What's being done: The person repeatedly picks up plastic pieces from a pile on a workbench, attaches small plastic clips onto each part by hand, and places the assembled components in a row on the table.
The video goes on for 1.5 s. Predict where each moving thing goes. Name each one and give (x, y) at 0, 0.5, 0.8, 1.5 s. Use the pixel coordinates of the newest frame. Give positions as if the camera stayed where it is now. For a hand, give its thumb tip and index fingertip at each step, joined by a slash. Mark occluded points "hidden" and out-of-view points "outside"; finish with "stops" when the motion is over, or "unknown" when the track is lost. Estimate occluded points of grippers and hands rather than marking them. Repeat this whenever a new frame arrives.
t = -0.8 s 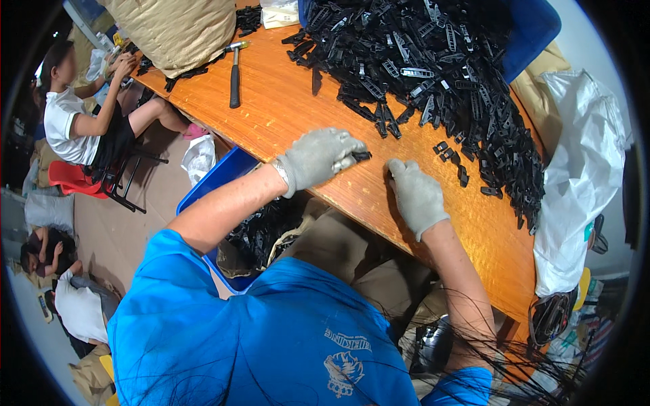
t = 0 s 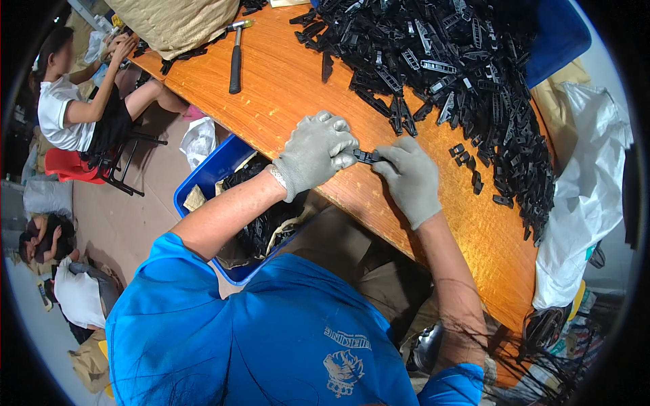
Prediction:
long black plastic piece: (362, 156) (293, 126) hidden hidden
long black plastic piece: (373, 103) (373, 103) (378, 124) (388, 178)
small black plastic clip: (457, 150) (457, 150) (451, 150) (414, 183)
left hand: (349, 162)/(352, 154) (300, 148)/(315, 133) (380, 110)/(378, 98) (376, 178)/(381, 163)
right hand: (372, 166)/(375, 155) (409, 174)/(409, 163) (462, 155)/(455, 145) (418, 188)/(419, 180)

